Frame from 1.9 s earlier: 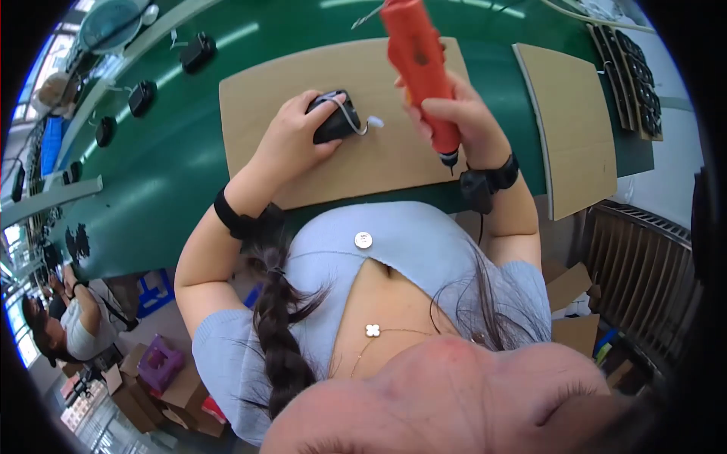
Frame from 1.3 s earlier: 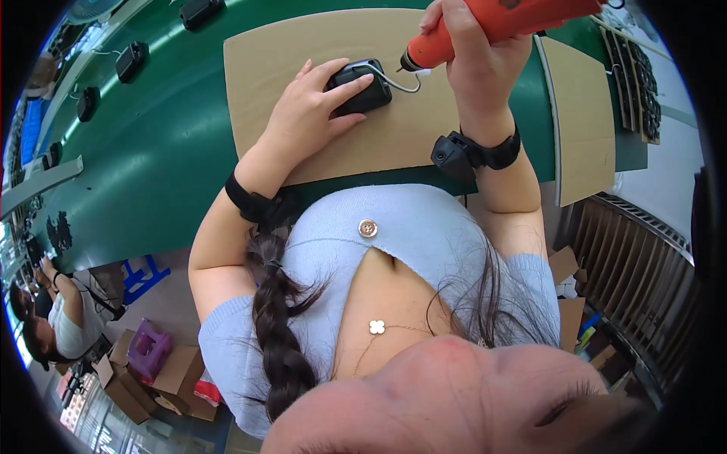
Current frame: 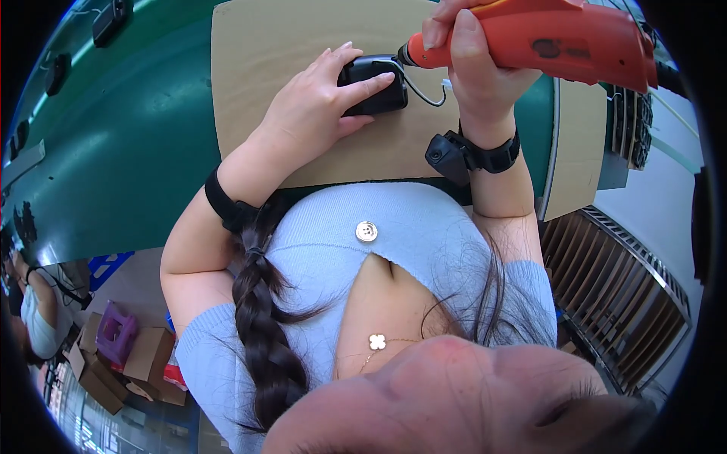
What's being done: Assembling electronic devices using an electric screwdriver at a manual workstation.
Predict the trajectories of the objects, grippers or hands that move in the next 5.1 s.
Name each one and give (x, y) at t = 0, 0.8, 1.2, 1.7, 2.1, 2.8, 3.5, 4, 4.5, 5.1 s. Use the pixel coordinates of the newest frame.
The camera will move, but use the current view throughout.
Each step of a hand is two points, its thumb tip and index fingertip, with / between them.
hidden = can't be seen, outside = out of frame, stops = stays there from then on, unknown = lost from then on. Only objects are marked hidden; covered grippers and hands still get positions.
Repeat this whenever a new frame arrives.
red electric screwdriver: (528, 43) (531, 42) (529, 36) (518, 29) (571, 98) (547, 88) (547, 127) (522, 95) (517, 87) (506, 73)
black device with white cable: (374, 85) (400, 81) (416, 83) (429, 84) (412, 73) (398, 72) (399, 71) (403, 64) (402, 60) (399, 57)
left hand: (360, 114)/(391, 80) (387, 106)/(416, 75) (402, 106)/(433, 79) (411, 108)/(441, 80) (399, 95)/(425, 64) (389, 94)/(413, 61) (388, 93)/(413, 60) (394, 94)/(419, 60) (396, 88)/(423, 57) (393, 84)/(419, 52)
right hand: (445, 17)/outside (488, 14)/outside (477, 17)/outside (442, 29)/outside (543, 73)/(565, 46) (502, 64)/(515, 49) (497, 99)/(525, 80) (472, 81)/(499, 51) (448, 76)/(464, 64) (444, 71)/(466, 50)

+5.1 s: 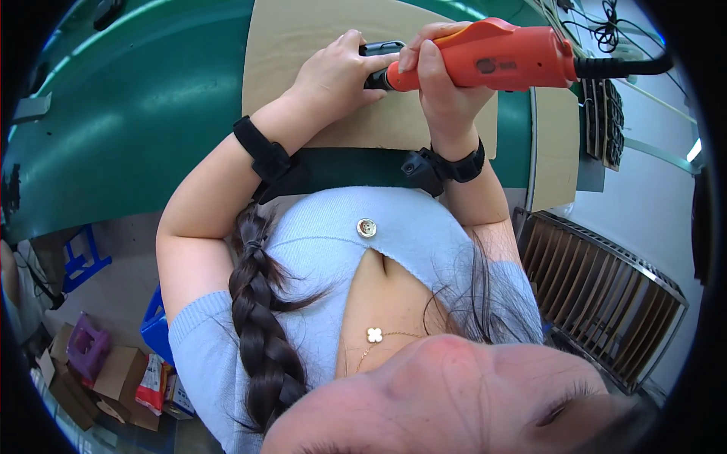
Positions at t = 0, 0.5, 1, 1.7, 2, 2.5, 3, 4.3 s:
red electric screwdriver: (477, 60) (426, 37) (327, 53) (327, 53) (327, 53) (332, 58) (377, 21) (477, 42)
black device with white cable: (382, 60) (384, 60) (437, 70) (522, 64) (536, 83) stops
black device with white cable: hidden outside outside outside outside outside (369, 39) (352, 95)
left hand: (374, 89)/(399, 57) (369, 87)/(369, 24) (415, 105)/(428, 35) outside outside outside (336, 63)/(361, 2) (344, 123)/(364, 83)
right hand: (425, 49)/(443, 30) (432, 49)/(449, 31) (460, 59)/(443, 36) (511, 59)/(537, 63) (497, 51)/(524, 44) (339, 73)/(352, 47) (387, 42)/(399, 26) (428, 30)/(440, 9)

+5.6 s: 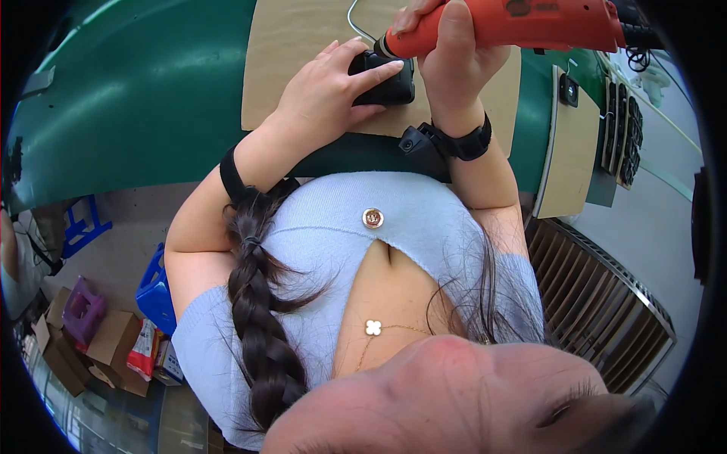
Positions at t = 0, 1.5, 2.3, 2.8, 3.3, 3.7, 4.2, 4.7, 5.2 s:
red electric screwdriver: (500, 23) (539, 87) (530, 86) (523, 77) (505, 62) (501, 68) (580, 115) (439, 36) (388, 29)
black device with white cable: (383, 78) (380, 73) (384, 70) (385, 63) (387, 61) (395, 58) (398, 67) (387, 64) (456, 61)
left hand: (376, 105)/(403, 69) (374, 98)/(397, 61) (377, 95)/(399, 58) (382, 92)/(402, 52) (382, 93)/(402, 54) (389, 90)/(407, 53) (392, 96)/(409, 50) (380, 79)/(397, 49) (431, 103)/(459, 35)
right hand: (448, 2)/outside (499, 65)/(511, 45) (487, 79)/(495, 51) (468, 62)/(477, 27) (424, 56)/(429, 27) (425, 63)/(421, 42) (567, 96)/(569, 56) (441, 47)/(466, 28) (534, 75)/(474, 25)

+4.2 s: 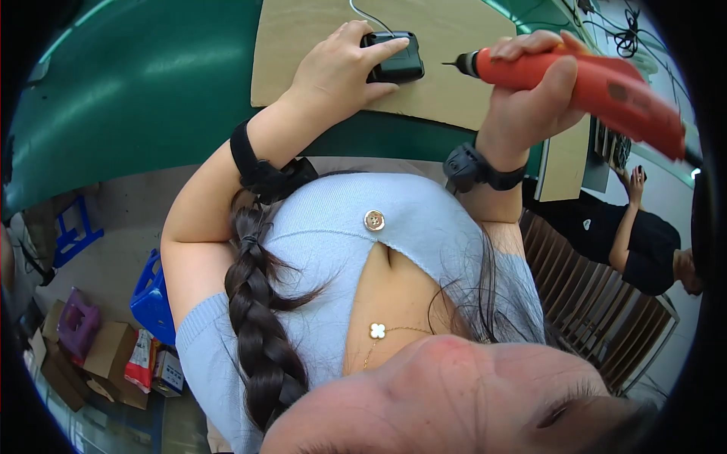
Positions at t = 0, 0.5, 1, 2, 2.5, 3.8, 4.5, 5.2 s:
red electric screwdriver: (574, 85) (433, 27) (390, 16) (390, 16) (351, 23) (337, 1) outside outside
black device with white cable: (393, 58) (387, 52) (456, 50) (551, 67) stops
black device with white cable: hidden hidden outside outside outside (308, 62) (316, 53) (319, 57)
left hand: (391, 83)/(406, 39) (386, 61)/(396, 37) (431, 87)/(457, 21) outside outside (269, 86)/(274, 20) (299, 90)/(318, 48) (319, 91)/(341, 52)
right hand: (560, 71)/(559, 36) (435, 37)/(458, 19) (527, 56)/(468, 13) (425, 37)/(439, 6) (340, 40)/(359, 21) (332, 25)/(356, 5) outside outside

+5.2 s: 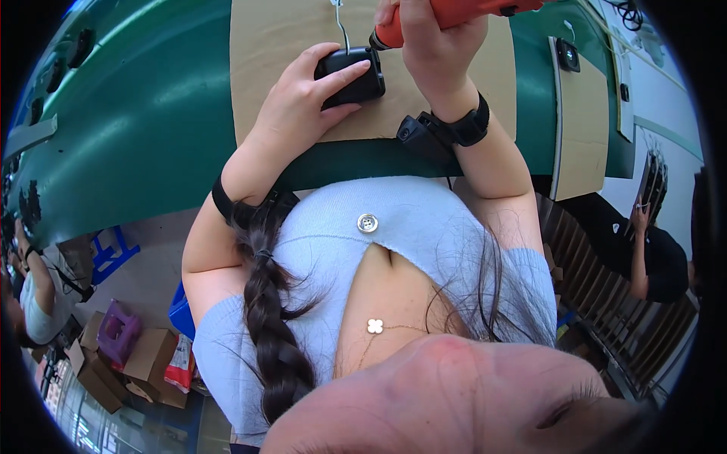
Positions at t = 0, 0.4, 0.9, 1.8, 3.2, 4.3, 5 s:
red electric screwdriver: (454, 11) (453, 15) (494, 11) (391, 17) (512, 67) (488, 54) (471, 75)
black device with white cable: (351, 77) (359, 78) (364, 73) (373, 77) (364, 73) (364, 70) (364, 60)
left hand: (353, 102)/(370, 65) (358, 103)/(378, 68) (363, 99)/(382, 65) (369, 104)/(389, 70) (363, 95)/(380, 62) (367, 92)/(381, 57) (371, 89)/(372, 56)
right hand: outside (380, 4)/outside outside (342, 1)/outside (455, 50)/(473, 21) (418, 47)/(440, 23) (432, 65)/(436, 26)

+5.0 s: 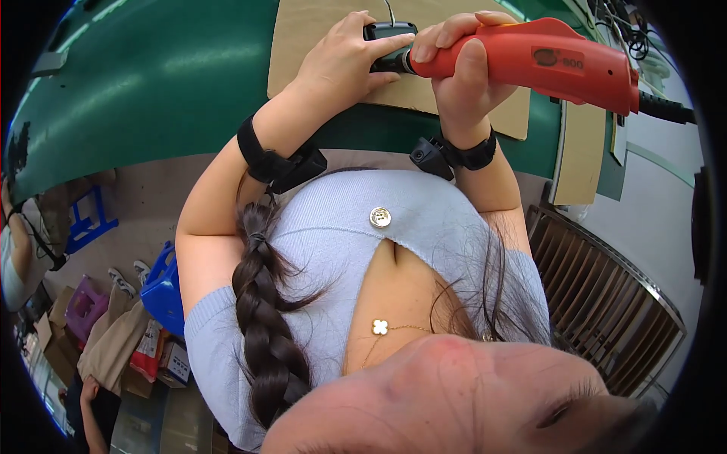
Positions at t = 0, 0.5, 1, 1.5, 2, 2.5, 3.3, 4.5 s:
red electric screwdriver: (520, 60) (504, 47) (489, 35) outside (419, 5) (391, 5) (391, 5) (383, 6)
black device with white cable: (391, 44) (387, 44) (384, 43) (388, 43) (393, 41) (456, 60) (559, 58) hidden
left hand: (392, 74)/(400, 42) (382, 74)/(387, 44) (389, 68)/(399, 38) (389, 70)/(394, 19) (404, 71)/(385, 13) (441, 98)/(461, 36) (355, 89)/(376, 73) outside
right hand: (474, 51)/(482, 18) (425, 37)/(449, 11) (397, 38)/(423, 8) (444, 2)/outside (431, 18)/outside (493, 47)/(439, 28) (555, 53)/(568, 52) (400, 25)/outside

